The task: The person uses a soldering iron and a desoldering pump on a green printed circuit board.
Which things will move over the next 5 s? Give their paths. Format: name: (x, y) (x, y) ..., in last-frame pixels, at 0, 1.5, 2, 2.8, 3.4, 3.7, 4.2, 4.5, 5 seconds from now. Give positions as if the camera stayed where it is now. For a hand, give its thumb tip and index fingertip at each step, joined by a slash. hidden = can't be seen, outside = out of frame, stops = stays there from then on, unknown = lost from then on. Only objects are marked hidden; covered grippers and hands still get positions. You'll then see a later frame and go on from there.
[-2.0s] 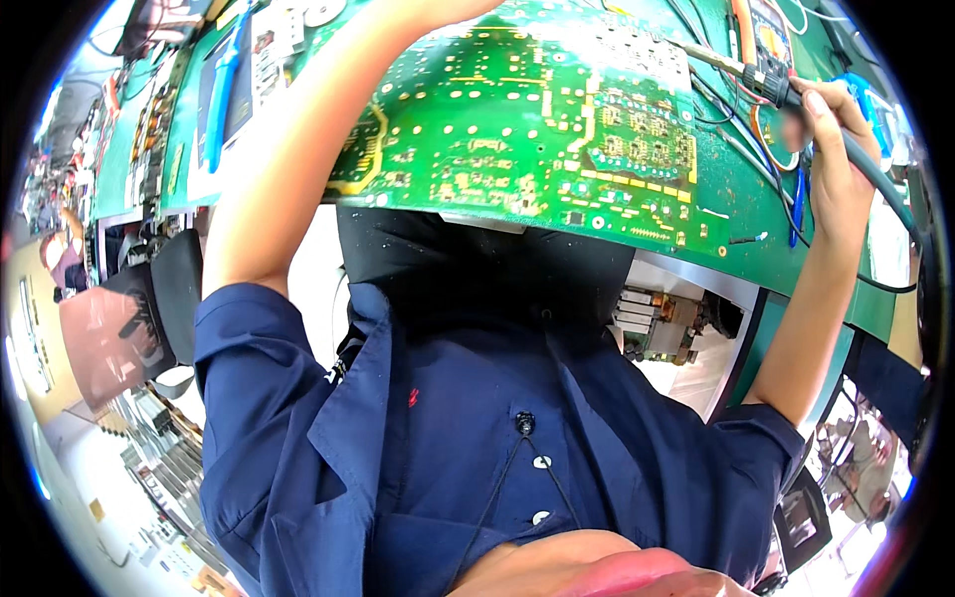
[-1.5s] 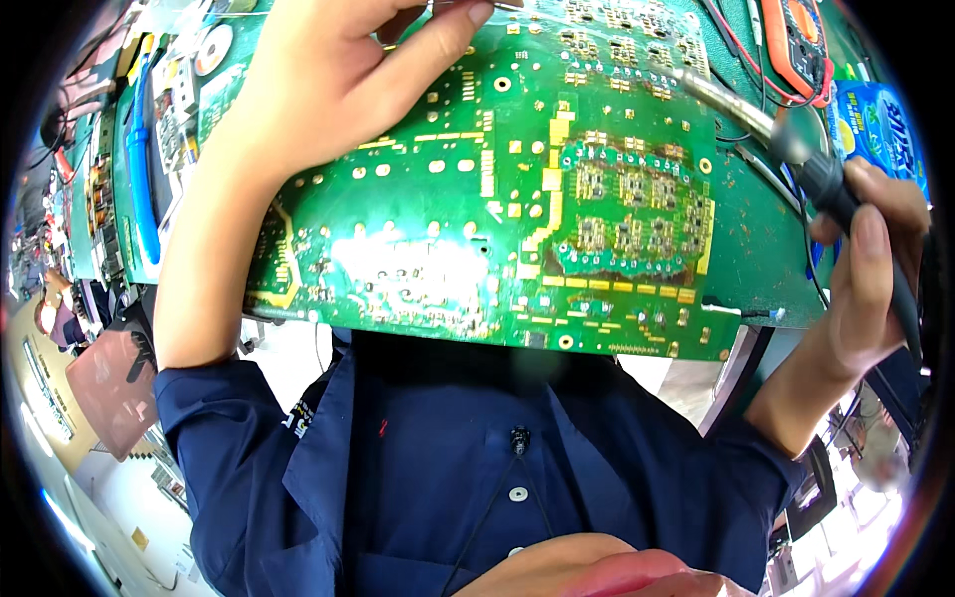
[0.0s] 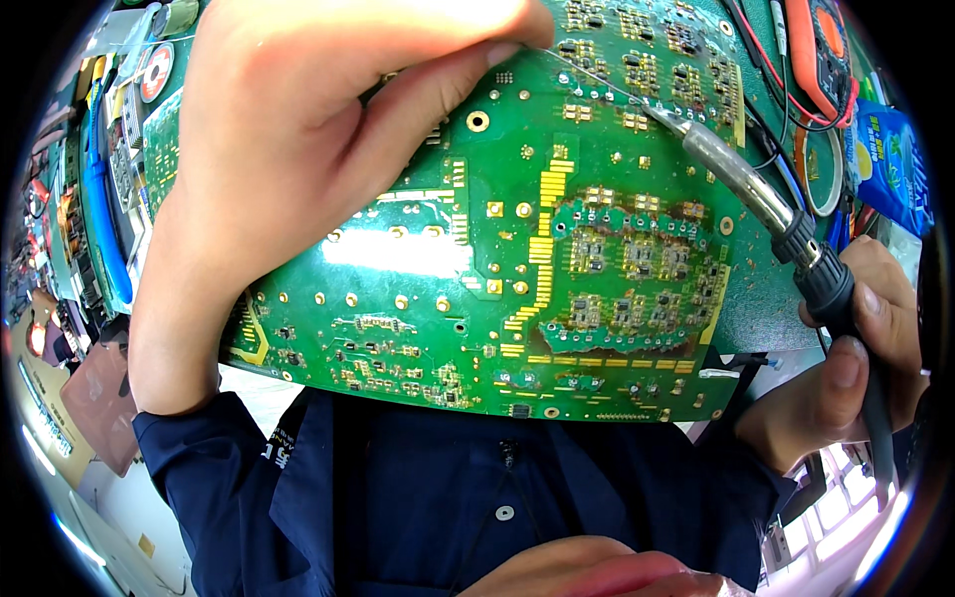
left hand: (465, 46)/(507, 20) (445, 55)/(497, 28) (472, 55)/(524, 25) (468, 52)/(519, 25) (474, 47)/(520, 24) (453, 55)/(509, 28) (460, 52)/(521, 27) (464, 51)/(520, 21) (463, 43)/(512, 22)
right hand: (841, 365)/(865, 281) (827, 385)/(855, 302) (829, 386)/(858, 300) (833, 389)/(855, 299) (835, 388)/(856, 296) (838, 386)/(858, 291) (846, 376)/(868, 278) (836, 383)/(851, 295) (842, 375)/(857, 286)

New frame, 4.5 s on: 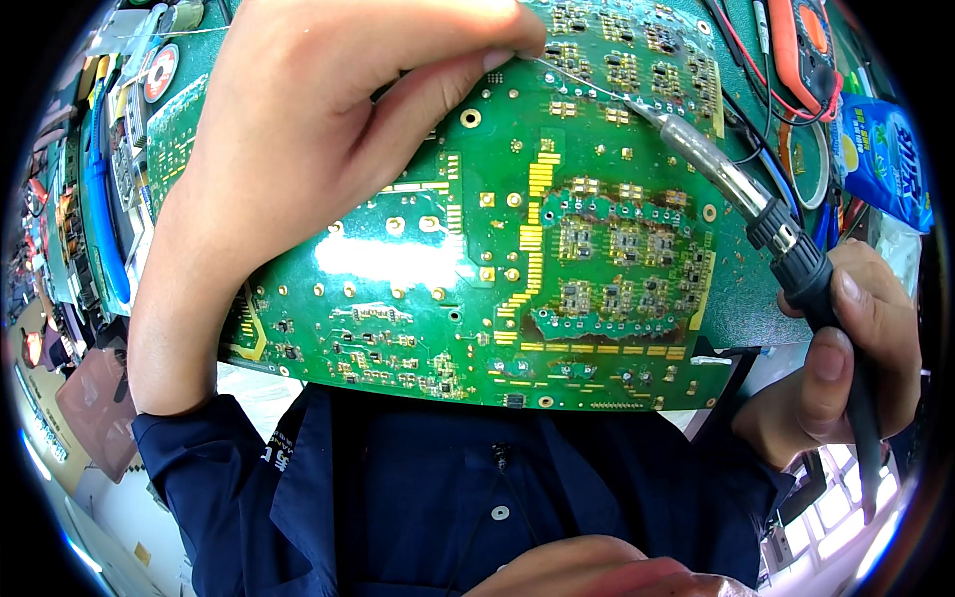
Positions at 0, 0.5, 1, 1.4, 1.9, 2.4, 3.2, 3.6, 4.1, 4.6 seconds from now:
thin solder wire: (540, 60) (537, 48) (544, 58) (199, 39) (212, 37) outside (184, 49) stops
left hand: (460, 53)/(512, 25) (459, 46)/(504, 26) (448, 57)/(505, 31) (429, 25)/outside (437, 8)/outside (448, 10)/outside outside outside outside (484, 10)/outside
right hand: (829, 360)/(837, 272) (834, 353)/(843, 264) (841, 349)/(852, 255) (842, 342)/(848, 257) (836, 343)/(842, 262) (815, 320)/(843, 258) (843, 314)/(849, 248) (841, 335)/(847, 256) (837, 316)/(841, 248) (835, 315)/(841, 257)

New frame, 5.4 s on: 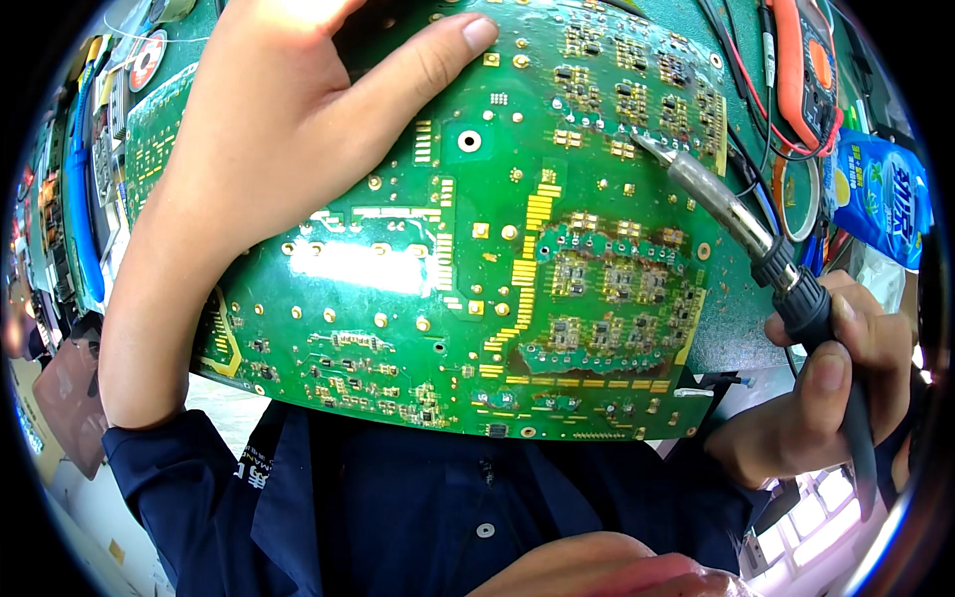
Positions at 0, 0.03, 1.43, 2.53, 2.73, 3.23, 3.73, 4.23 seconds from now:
thin solder wire: (188, 39) (188, 39) (188, 39) (188, 39) (188, 39) (486, 3) (506, 27) (508, 26)
left hand: (477, 30)/outside (475, 31)/outside (471, 38)/outside (464, 46)/outside (467, 20)/outside (449, 14)/outside (432, 9)/outside (445, 10)/outside
right hand: (827, 358)/(836, 297) (824, 367)/(834, 303) (818, 407)/(832, 325) (818, 401)/(827, 324) (805, 401)/(823, 328) (809, 404)/(826, 325) (778, 390)/(836, 315) (773, 391)/(836, 312)

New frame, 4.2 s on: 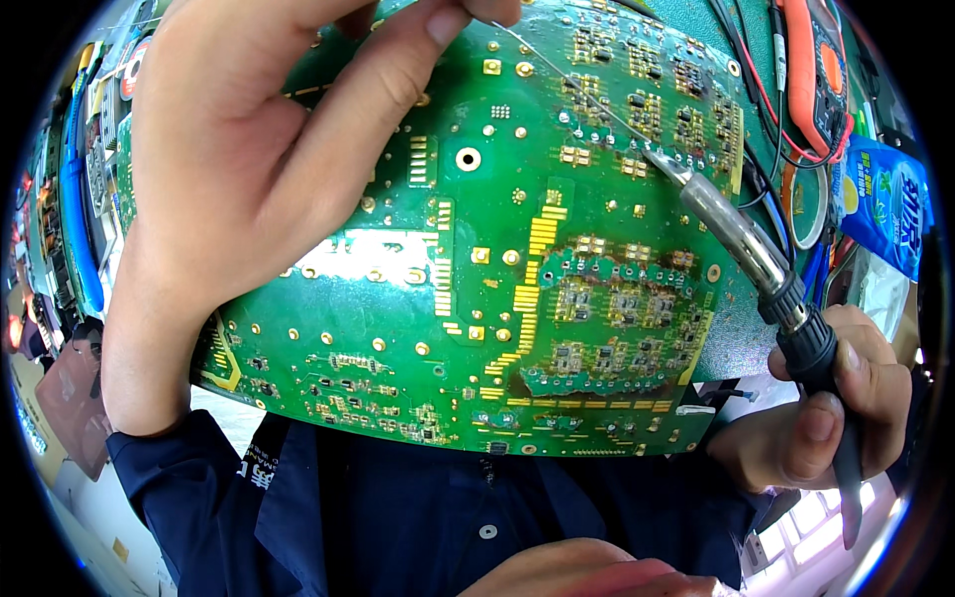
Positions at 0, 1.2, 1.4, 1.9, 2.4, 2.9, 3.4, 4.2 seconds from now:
thin solder wire: (503, 28) (518, 35) (517, 37) (133, 53) (189, 38) stops
left hand: (432, 13)/outside (457, 13)/(503, 8) (455, 17)/(506, 12) outside outside (523, 76)/(461, 13) (515, 77)/(456, 15) (512, 76)/(458, 10)
right hand: (777, 417)/(846, 340) (818, 420)/(838, 342) (816, 416)/(838, 336) (821, 423)/(839, 338) (821, 420)/(838, 340) (813, 422)/(831, 345) (825, 420)/(837, 335) (807, 430)/(827, 348)

